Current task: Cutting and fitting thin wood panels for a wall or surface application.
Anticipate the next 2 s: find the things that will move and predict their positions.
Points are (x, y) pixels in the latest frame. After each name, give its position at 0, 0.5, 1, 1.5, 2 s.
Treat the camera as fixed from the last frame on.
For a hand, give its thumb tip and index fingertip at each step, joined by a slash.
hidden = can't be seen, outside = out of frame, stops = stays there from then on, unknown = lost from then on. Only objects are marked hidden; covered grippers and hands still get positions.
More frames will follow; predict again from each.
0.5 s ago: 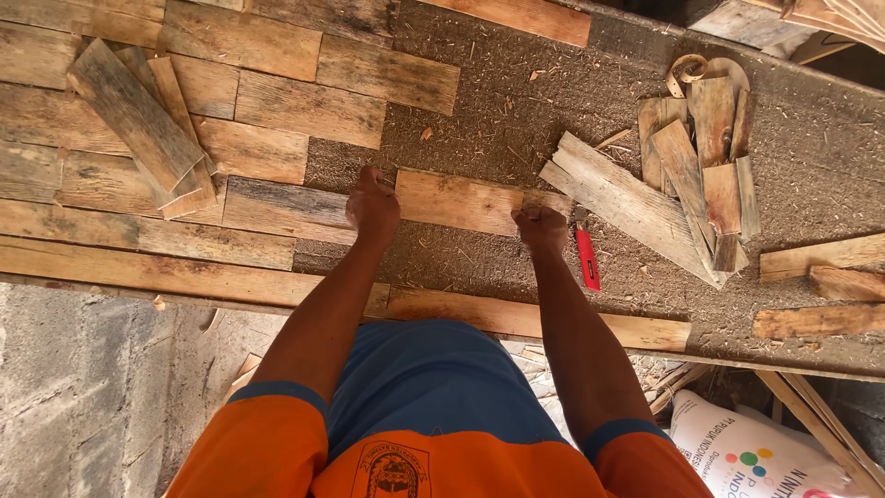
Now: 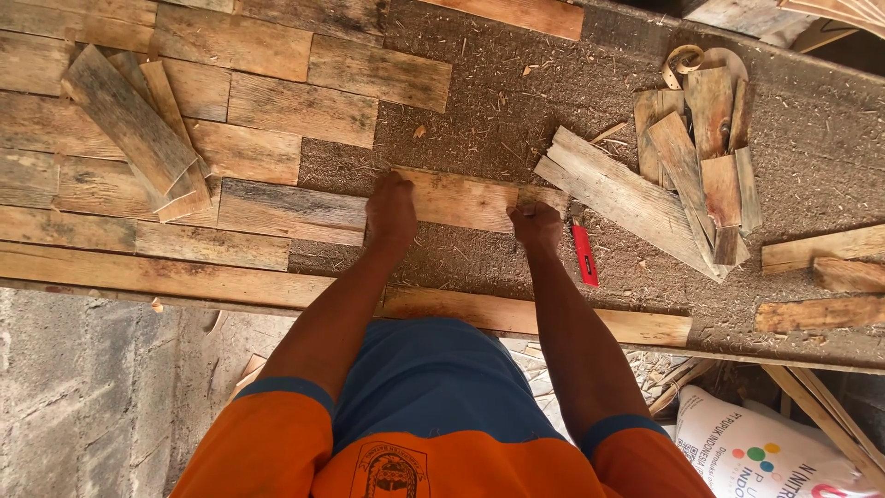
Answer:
red utility knife: (585, 255) (585, 255) (575, 227) (521, 210) (512, 206)
light tan rectangular wood panel: (456, 199) (447, 196) (439, 193) stops
left hand: (401, 192)/(407, 195) (477, 221)/(493, 189) (473, 214)/(481, 187) (471, 214)/(484, 188) (474, 207)/(487, 187)
right hand: (509, 210)/(519, 215) (505, 207)/(514, 208) (565, 239)/(583, 227) (518, 219)/(522, 216) (511, 223)/(519, 201)

